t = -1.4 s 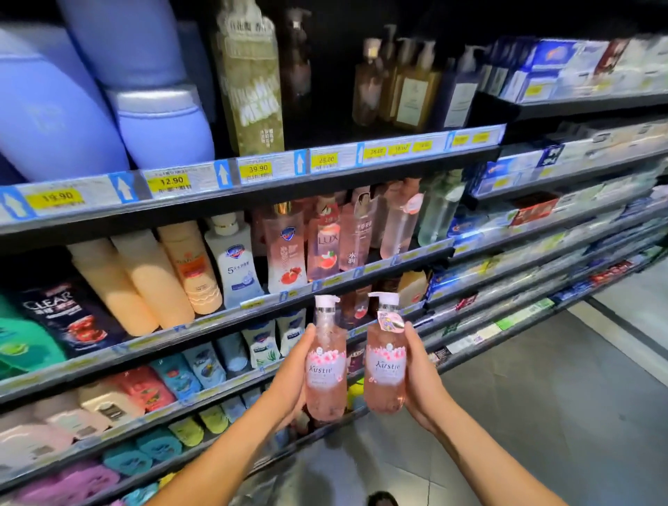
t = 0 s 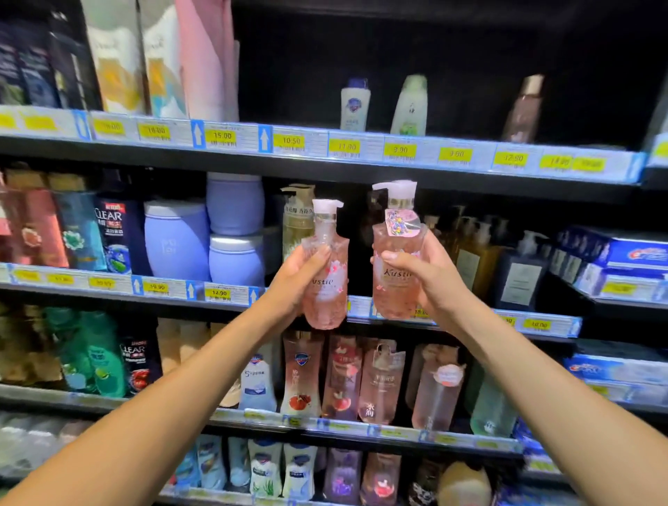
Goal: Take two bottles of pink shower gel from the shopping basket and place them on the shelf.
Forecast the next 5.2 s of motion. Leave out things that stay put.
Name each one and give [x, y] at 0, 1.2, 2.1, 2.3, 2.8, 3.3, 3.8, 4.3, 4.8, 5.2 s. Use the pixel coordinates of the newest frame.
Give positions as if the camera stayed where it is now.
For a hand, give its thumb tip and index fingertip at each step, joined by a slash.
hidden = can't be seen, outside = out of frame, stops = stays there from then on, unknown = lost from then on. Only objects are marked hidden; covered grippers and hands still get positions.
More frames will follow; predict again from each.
pink shower gel pump bottle with tag: [398, 259] [382, 263] [379, 258] [382, 260] [382, 260] [382, 260] hidden hidden hidden hidden
pink shower gel pump bottle: [325, 271] [308, 289] [309, 289] [309, 289] [319, 287] [379, 248] [391, 246] [386, 261] stops
left hand: [332, 252]/[335, 248] [312, 265]/[316, 265] [313, 267]/[316, 266] [313, 266]/[316, 266] [326, 269]/[324, 264] [395, 247]/[381, 228] [403, 249]/[390, 227] [398, 258]/[377, 249] [392, 289]/[366, 262] [390, 283]/[363, 264]
right hand: [384, 260]/[388, 237] [386, 284]/[397, 273] [368, 302]/[377, 279] [369, 301]/[377, 279] [434, 313]/[436, 296] [434, 315]/[438, 300] stops

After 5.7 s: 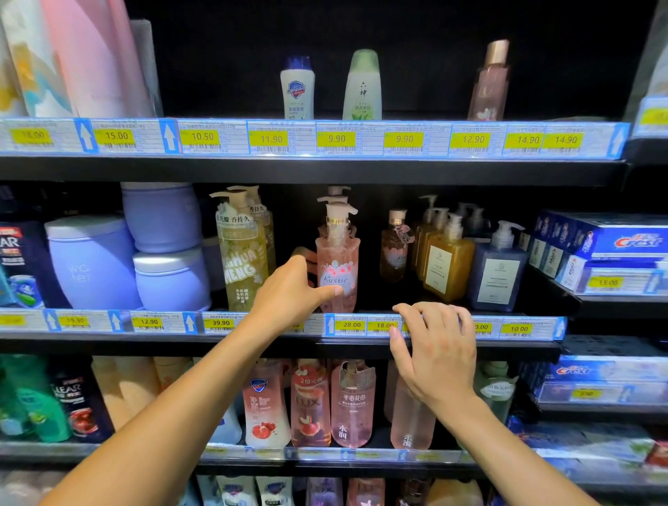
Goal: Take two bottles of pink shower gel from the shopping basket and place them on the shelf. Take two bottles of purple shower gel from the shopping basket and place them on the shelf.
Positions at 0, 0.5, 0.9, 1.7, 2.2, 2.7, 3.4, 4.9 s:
left hand: [343, 287]/[312, 275] [339, 287]/[306, 278] [312, 328]/[306, 297] outside outside outside outside outside
right hand: [399, 326]/[405, 310] [400, 326]/[405, 310] [383, 334]/[386, 305] outside outside outside outside outside

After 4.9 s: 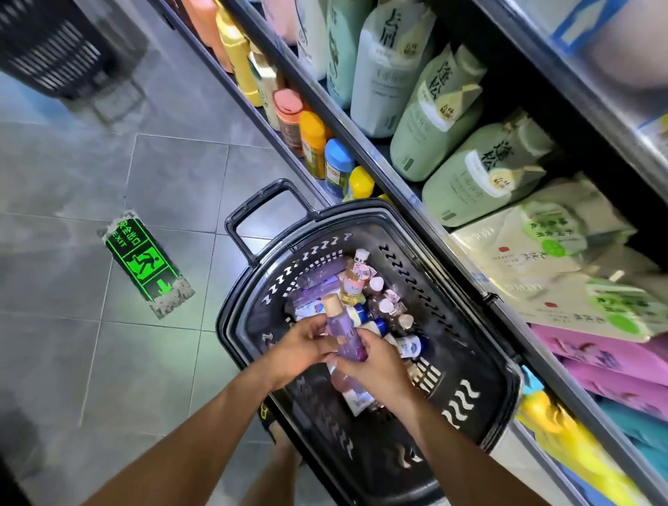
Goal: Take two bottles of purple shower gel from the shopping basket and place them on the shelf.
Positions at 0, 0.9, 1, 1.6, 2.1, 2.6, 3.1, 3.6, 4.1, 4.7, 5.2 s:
purple LUX shower gel bottle: [343, 332] [374, 325] [373, 322] [372, 329] [399, 378] hidden hidden hidden hidden hidden hidden
purple LUX shower gel bottle: [318, 274] [318, 274] [318, 274] [320, 310] [292, 375] hidden hidden hidden hidden hidden hidden
right hand: [328, 363]/[343, 345] [360, 348]/[371, 344] [360, 346]/[369, 338] [355, 355]/[369, 349] [346, 395]/[388, 357] unknown

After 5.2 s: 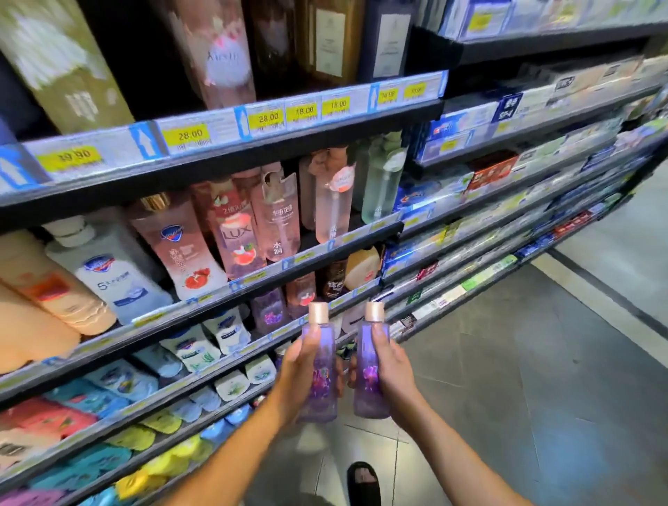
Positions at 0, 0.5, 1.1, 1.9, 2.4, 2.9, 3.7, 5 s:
purple LUX shower gel bottle: [373, 362] [360, 293] [320, 171] outside [145, 42] [140, 39] [134, 36] hidden
purple LUX shower gel bottle: [318, 364] [312, 307] [243, 173] [54, 124] [65, 132] [66, 131] [69, 130] outside
left hand: [321, 326]/[338, 355] [302, 265]/[326, 290] [225, 94]/[268, 151] outside/[64, 88] outside/[70, 100] outside/[66, 95] outside/[66, 92] outside
right hand: [366, 324]/[357, 350] [350, 261]/[343, 289] [303, 108]/[288, 156] [143, 12]/outside [140, 55]/[164, 30] [166, 145]/[177, 117] [143, 133]/[164, 101] [130, 50]/outside

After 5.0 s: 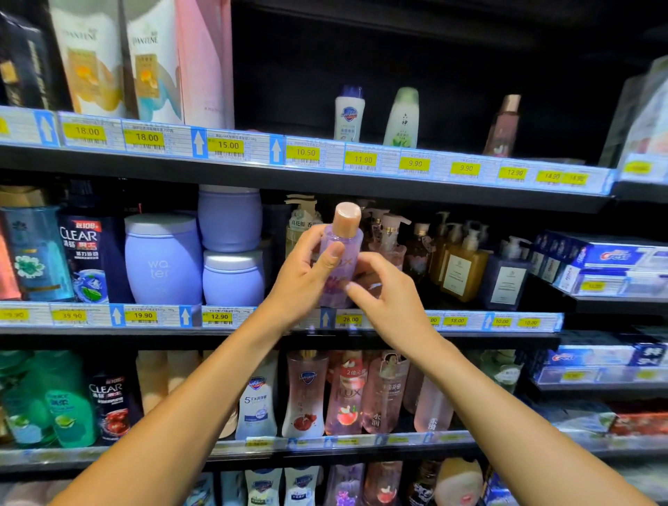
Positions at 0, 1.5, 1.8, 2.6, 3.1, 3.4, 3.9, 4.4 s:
left hand: [340, 242]/[346, 234] [318, 322]/[334, 294] [318, 319]/[335, 286] [325, 321]/[335, 283] [327, 321]/[331, 289] [318, 338]/[325, 304] outside outside
right hand: [345, 283]/[346, 262] [344, 321]/[350, 300] [342, 321]/[348, 297] [338, 319]/[348, 294] [339, 318]/[347, 291] [345, 331]/[348, 301] outside/[309, 470] outside

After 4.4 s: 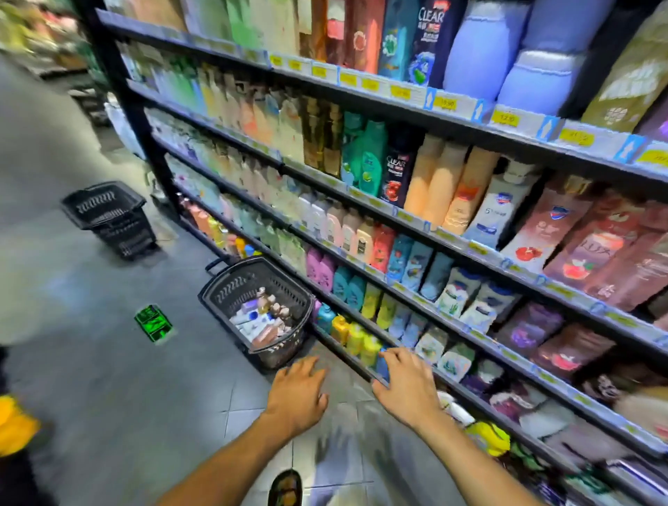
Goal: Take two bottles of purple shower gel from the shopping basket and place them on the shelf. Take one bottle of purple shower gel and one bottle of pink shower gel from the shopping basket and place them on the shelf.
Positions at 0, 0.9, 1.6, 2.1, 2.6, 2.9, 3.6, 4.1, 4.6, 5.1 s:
pink shower gel pump bottle: [266, 335] [266, 335] [266, 335] [266, 335] [265, 337] [273, 324] [280, 326] [272, 303] [248, 235] [204, 162]
purple LUX shower gel bottle: hidden [252, 303] [252, 303] [252, 303] [252, 303] [252, 303] [257, 302] [242, 290] [207, 229] [143, 158]
left hand: [326, 398]/[325, 371] [208, 299]/[212, 286] [230, 277]/[233, 271] [239, 310]/[241, 302] [239, 310]/[242, 310] [243, 305]/[246, 302] [250, 306]/[252, 302] [236, 296]/[235, 295] [204, 234]/[209, 233] [145, 150]/[158, 163]
right hand: [372, 380]/[379, 354] [245, 274]/[252, 263] [258, 268]/[263, 270] [260, 323]/[267, 320] [263, 326]/[270, 334] [264, 320]/[272, 325] [271, 325]/[280, 325] [263, 304]/[271, 303] [238, 236]/[252, 232] [197, 159]/[208, 161]

